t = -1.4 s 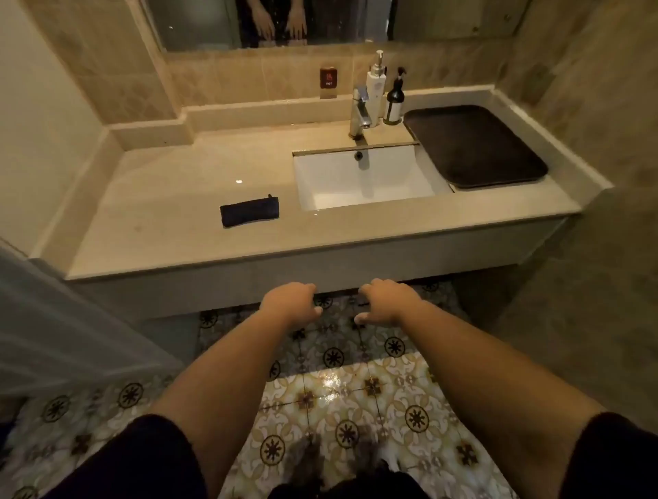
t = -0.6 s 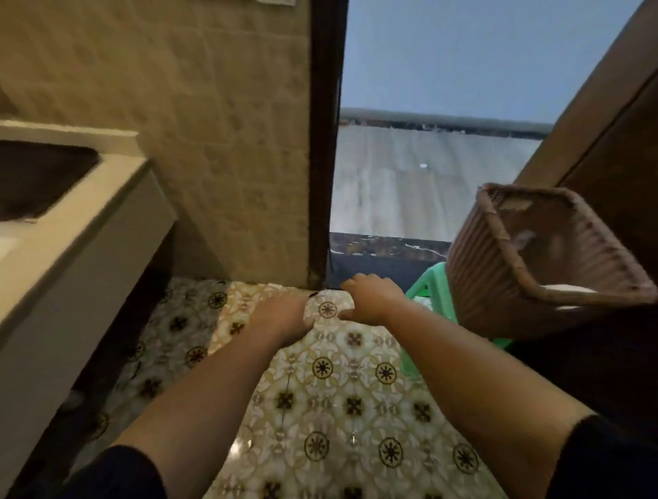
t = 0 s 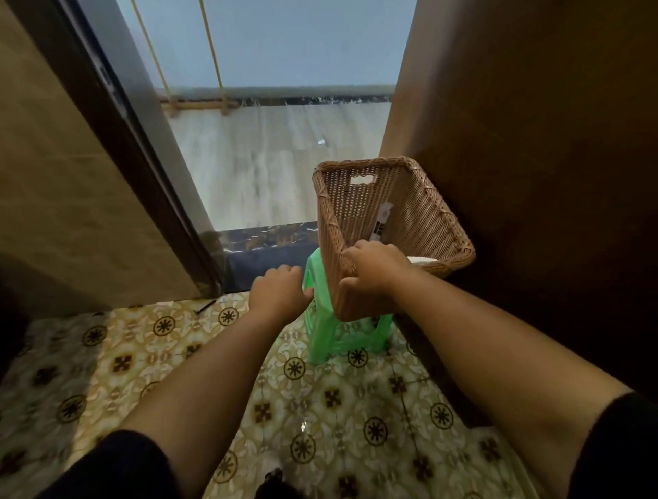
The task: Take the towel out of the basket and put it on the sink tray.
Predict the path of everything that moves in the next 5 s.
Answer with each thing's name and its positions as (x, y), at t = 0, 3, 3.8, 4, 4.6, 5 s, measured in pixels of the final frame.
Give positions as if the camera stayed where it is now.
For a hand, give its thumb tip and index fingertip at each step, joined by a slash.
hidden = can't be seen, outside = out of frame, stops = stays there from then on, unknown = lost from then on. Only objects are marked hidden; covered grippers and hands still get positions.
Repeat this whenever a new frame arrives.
white folded towel: (422, 260) (260, 225) outside outside outside outside
left hand: (312, 286)/(298, 280) (264, 247)/(252, 241) outside outside outside outside
right hand: (339, 281)/(345, 253) (155, 141)/(141, 115) outside outside outside outside

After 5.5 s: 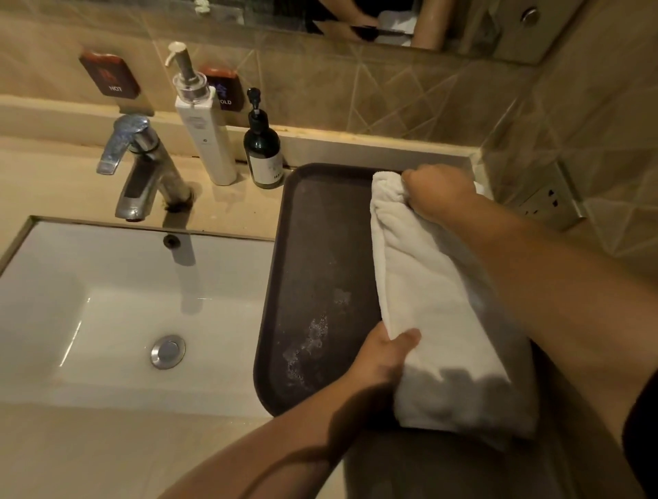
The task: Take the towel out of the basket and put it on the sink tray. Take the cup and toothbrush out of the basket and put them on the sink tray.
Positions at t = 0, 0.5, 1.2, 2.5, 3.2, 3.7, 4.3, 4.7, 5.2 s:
left hand: (414, 333)/(416, 321) (416, 345)/(398, 302) (437, 368)/(421, 325) outside unknown
right hand: (411, 191)/(411, 182) (412, 194)/(427, 166) (425, 235)/(433, 221) unknown

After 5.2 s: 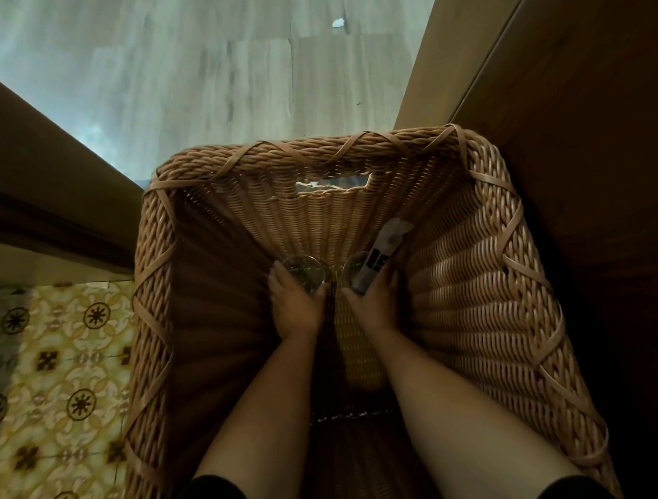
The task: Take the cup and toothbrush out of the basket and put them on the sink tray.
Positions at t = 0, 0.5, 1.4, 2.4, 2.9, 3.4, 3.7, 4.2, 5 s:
clear plastic cup: (303, 276) (312, 294) (52, 438) outside hidden outside outside outside outside
clear plastic cup: (362, 272) (368, 277) (308, 301) outside outside outside outside outside outside
toothbrush in white wrapper: (379, 257) (379, 258) (303, 258) hidden hidden hidden hidden outside outside
left hand: (324, 283)/(273, 263) (311, 289)/(299, 279) outside/(62, 393) unknown
right hand: (341, 289)/(391, 257) (345, 290)/(390, 259) (267, 405)/(373, 196) unknown

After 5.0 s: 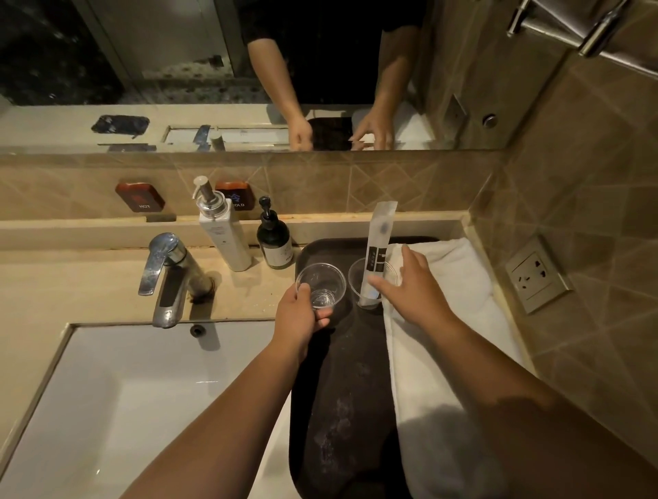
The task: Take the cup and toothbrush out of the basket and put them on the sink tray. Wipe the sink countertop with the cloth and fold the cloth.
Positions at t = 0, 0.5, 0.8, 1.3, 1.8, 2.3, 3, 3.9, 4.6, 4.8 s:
toothbrush in white wrapper: (376, 254) (375, 255) (388, 238) (352, 405) (349, 405) (352, 405) (351, 409) stops
left hand: (302, 284)/(314, 282) (299, 286)/(309, 286) (288, 293)/(300, 297) (341, 426)/(349, 441) (343, 422)/(341, 397) (340, 450)/(342, 409) (338, 433)/(334, 421) (246, 449)/(233, 414) outside outside
right hand: (368, 274)/(398, 244) (377, 246)/(378, 255) (389, 229)/(389, 231) (350, 374)/(356, 388) (349, 375)/(356, 360) (351, 372)/(361, 362) (355, 371)/(363, 368) (290, 446)/(309, 397) outside/(136, 477) outside/(40, 470)

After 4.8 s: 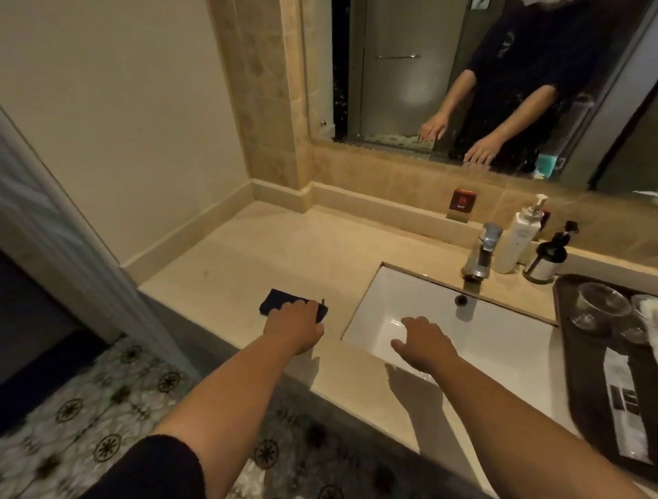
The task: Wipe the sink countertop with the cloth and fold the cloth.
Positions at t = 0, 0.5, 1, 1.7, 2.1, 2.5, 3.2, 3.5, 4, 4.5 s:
dark navy cloth: (292, 305) (292, 305) (296, 325) (348, 236) (334, 227) (331, 235) (232, 352) (286, 330) (375, 235) (342, 274)
left hand: (320, 321)/(311, 307) (237, 278)/(232, 273) (235, 253)/(221, 247) (234, 252)/(220, 246) (234, 255)/(221, 248) (234, 253)/(221, 247) (234, 253)/(221, 246) (236, 255)/(223, 248) (240, 262)/(228, 252) (240, 262)/(227, 252)
right hand: (392, 340)/(401, 322) (290, 310)/(298, 298) (280, 338)/(275, 313) (340, 222)/(332, 218) (328, 224)/(329, 220) (323, 234)/(325, 230) (235, 345)/(229, 340) (275, 305)/(269, 316) (364, 223)/(361, 222) (338, 277)/(336, 264)

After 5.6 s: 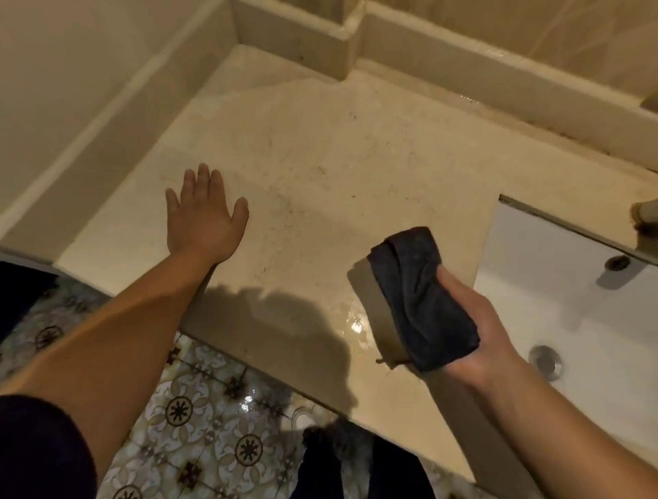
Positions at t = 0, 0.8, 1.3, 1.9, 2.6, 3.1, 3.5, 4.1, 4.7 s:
dark navy cloth: (423, 298) (346, 232) outside (413, 108) (289, 321) (291, 452) (404, 402) (550, 416) (477, 216)
left hand: (240, 199)/(211, 173) (238, 200)/(211, 170) (239, 199)/(211, 171) (240, 198)/(213, 175) (239, 197)/(213, 170) (242, 208)/(226, 178) (351, 265)/(353, 351) (581, 313)/(599, 351) (394, 176)/(426, 182)
right hand: (426, 275)/(400, 268) (360, 254)/(348, 229) outside/(266, 463) (415, 95)/(411, 70) (283, 354)/(266, 335) (299, 420)/(277, 409) (444, 428)/(376, 384) (567, 435)/(643, 252) (548, 198)/(525, 191)

